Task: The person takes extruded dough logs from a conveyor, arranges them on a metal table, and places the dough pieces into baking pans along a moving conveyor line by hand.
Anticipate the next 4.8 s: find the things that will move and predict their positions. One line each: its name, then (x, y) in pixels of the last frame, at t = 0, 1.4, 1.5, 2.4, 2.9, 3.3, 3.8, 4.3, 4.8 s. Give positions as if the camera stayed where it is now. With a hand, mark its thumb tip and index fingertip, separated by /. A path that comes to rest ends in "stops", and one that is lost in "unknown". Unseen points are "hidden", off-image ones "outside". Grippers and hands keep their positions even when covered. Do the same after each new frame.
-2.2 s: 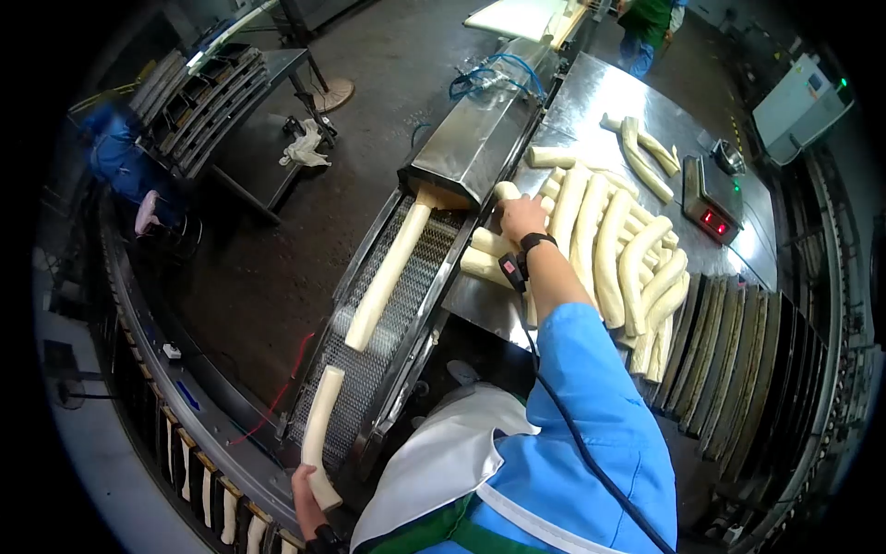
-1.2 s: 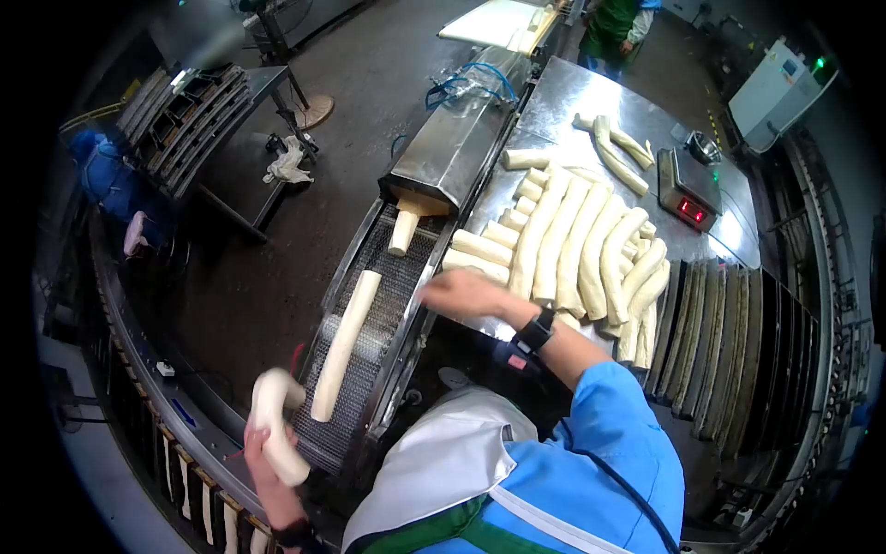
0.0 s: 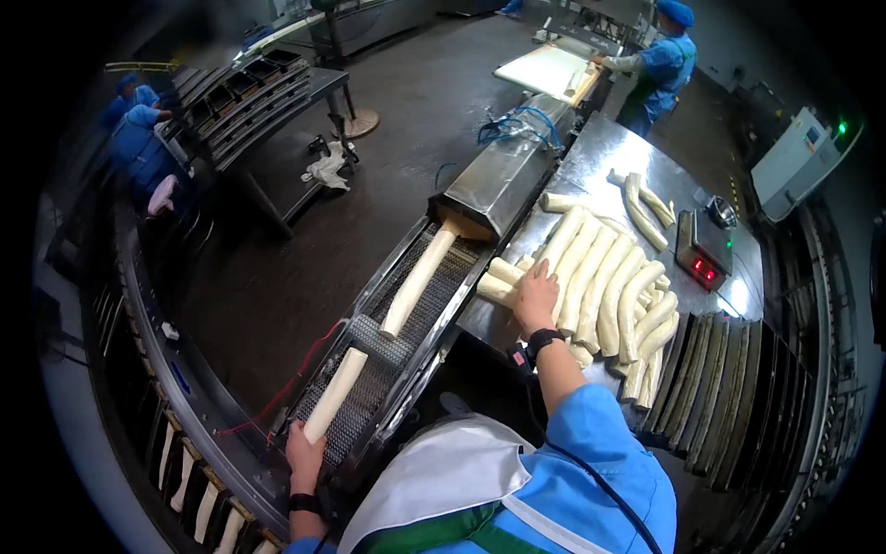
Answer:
pale dough log: (334, 396) outside stops
pale dough log: (418, 281) (373, 317) (366, 325) (199, 438) (218, 493) (242, 515) (249, 531) outside outside
pale dough log: (583, 281) (590, 279) (587, 277) (177, 374) (158, 471) (158, 471) (158, 471) (172, 470) (200, 510)
pale dough log: hidden (451, 235) (451, 235) (451, 235) (451, 235) (424, 251) (275, 346) (457, 234) (530, 265)
left hand: (321, 439)/(302, 423) (343, 371)/(329, 343) (337, 380)/(319, 356) (159, 443)/(160, 428) (195, 483)/(202, 493) (221, 498)/(220, 503) (226, 505)/(216, 514) (199, 469)/(198, 482) (233, 504)/(231, 512)
right hand: (527, 289)/(538, 272) (570, 287)/(608, 265) (565, 289)/(605, 265) (188, 401)/(184, 379) (288, 368)/(269, 345) (333, 327)/(326, 311) (160, 380)/(159, 354) (367, 270)/(377, 234) (465, 278)/(509, 265)

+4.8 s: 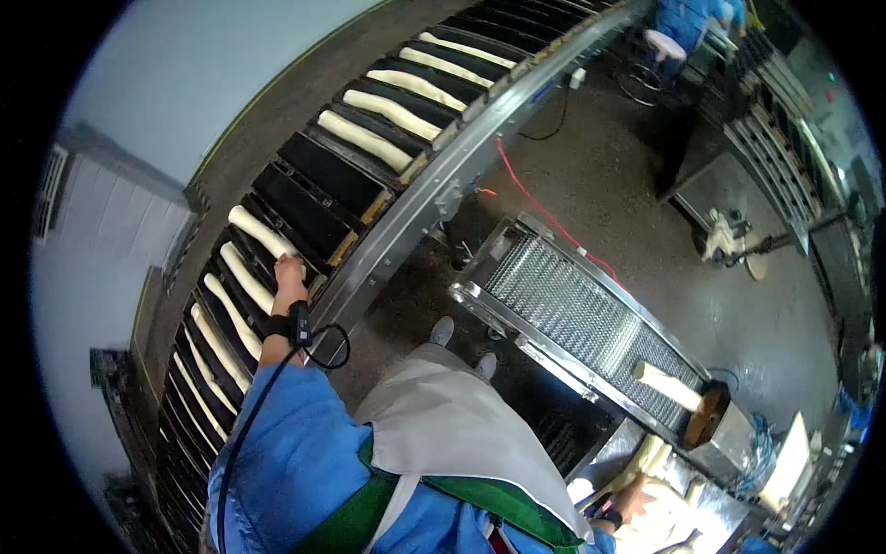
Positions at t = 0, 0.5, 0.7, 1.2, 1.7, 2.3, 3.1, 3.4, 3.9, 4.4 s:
pale dough log: (266, 237) (241, 268) (227, 290) (207, 300) (256, 235) (313, 204) (305, 199) stops
pale dough log: hidden (627, 477) (617, 489) (318, 214) (335, 196) stops
pale dough log: (667, 385) (667, 385) (667, 385) (667, 385) (665, 303) (654, 228) (503, 48) stops
pale dough log: hidden hidden hidden hidden hidden hidden hidden (702, 283) (683, 229) (531, 44)
left hand: (300, 259)/(288, 254) (272, 283)/(259, 272) (260, 293)/(244, 293) (230, 283)/(229, 273) (276, 237)/(256, 234) (294, 182)/(277, 169) (348, 208)/(329, 188) (417, 158)/(411, 138) (518, 102)/(519, 88) (528, 49)/(511, 47)
right hand: (644, 474)/(653, 499) (643, 466)/(658, 463) (638, 486)/(656, 469) (282, 339)/(265, 297) (602, 257)/(611, 233) (607, 216)/(622, 203) (588, 58)/(589, 54) (651, 229)/(659, 208) (686, 193)/(693, 184) (666, 50)/(669, 40)

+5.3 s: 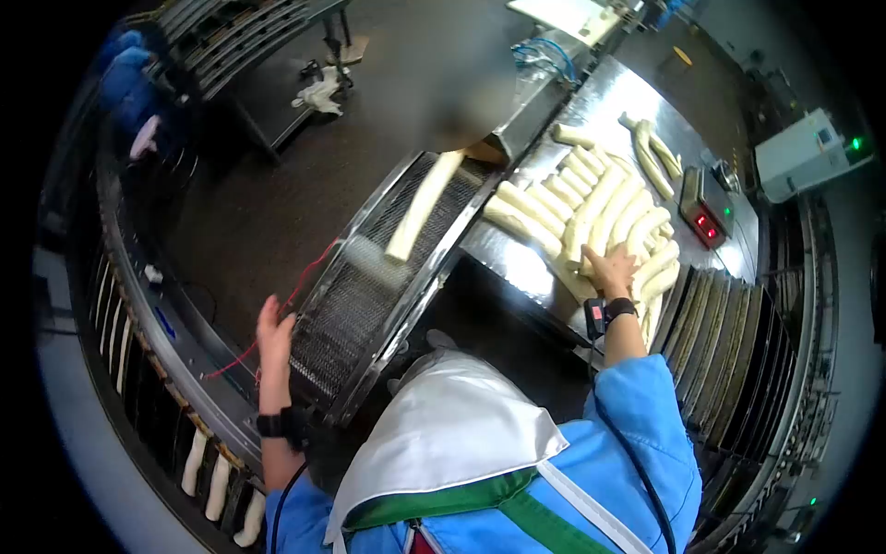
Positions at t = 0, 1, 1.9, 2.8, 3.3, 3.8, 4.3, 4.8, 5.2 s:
pale dough log: (424, 205) (250, 273) (173, 427) stops
pale dough log: (609, 260) (602, 252) (147, 386) (138, 373) stops
left hand: (290, 315)/(274, 294) (219, 288)/(234, 274) (198, 473)/(200, 463) (201, 415)/(185, 407) (219, 434)/(205, 431) stops
right hand: (585, 250)/(622, 245) (597, 240)/(594, 220) (102, 366)/(102, 357) (414, 324)/(417, 318) (442, 300)/(439, 297) (408, 251)/(396, 230) (414, 247)/(399, 220) (412, 257)/(400, 242) (403, 271)/(391, 258)

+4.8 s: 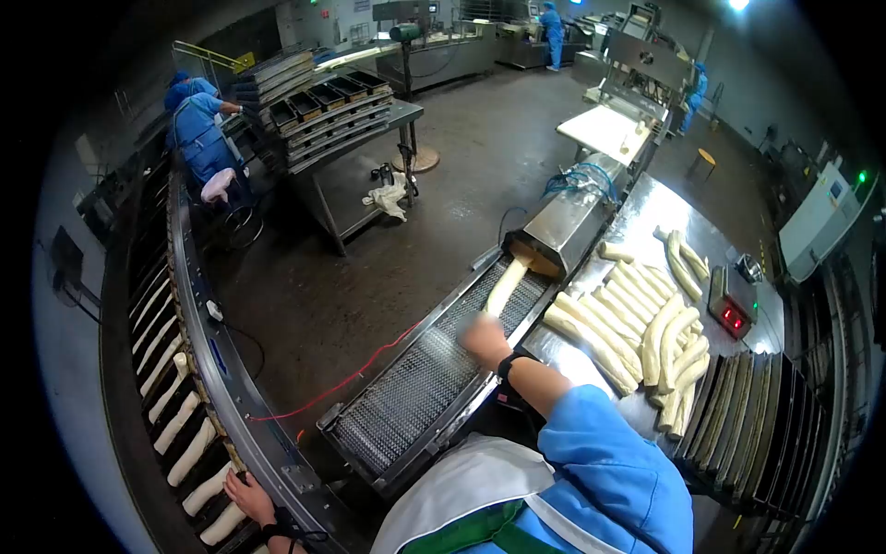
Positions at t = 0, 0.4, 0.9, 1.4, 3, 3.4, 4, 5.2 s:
pale dough log: (191, 452) (191, 452) (191, 452) (191, 452) (198, 511) (195, 514) (176, 482) (169, 475)
pale dough log: (168, 389) (168, 389) (168, 389) (168, 389) (168, 389) (168, 389) (168, 389) (169, 445)
pale dough log: (504, 288) (497, 299) (569, 272) (617, 313) hidden hidden hidden hidden
pale dough log: hidden hidden hidden (519, 276) (488, 287) (591, 274) (570, 259) (262, 152)
left hand: (245, 476)/(229, 472) (246, 476)/(229, 471) (245, 475)/(230, 471) (243, 475)/(228, 472) (208, 486)/(197, 485) (211, 488)/(198, 508) (186, 457)/(191, 481) (177, 427)/(170, 451)
right hand: (478, 354)/(469, 340) (469, 365)/(461, 352) (609, 267)/(613, 263) (632, 368)/(647, 359) (468, 301)/(468, 286) (621, 311)/(631, 301) (580, 310)/(592, 298) (234, 107)/(240, 120)

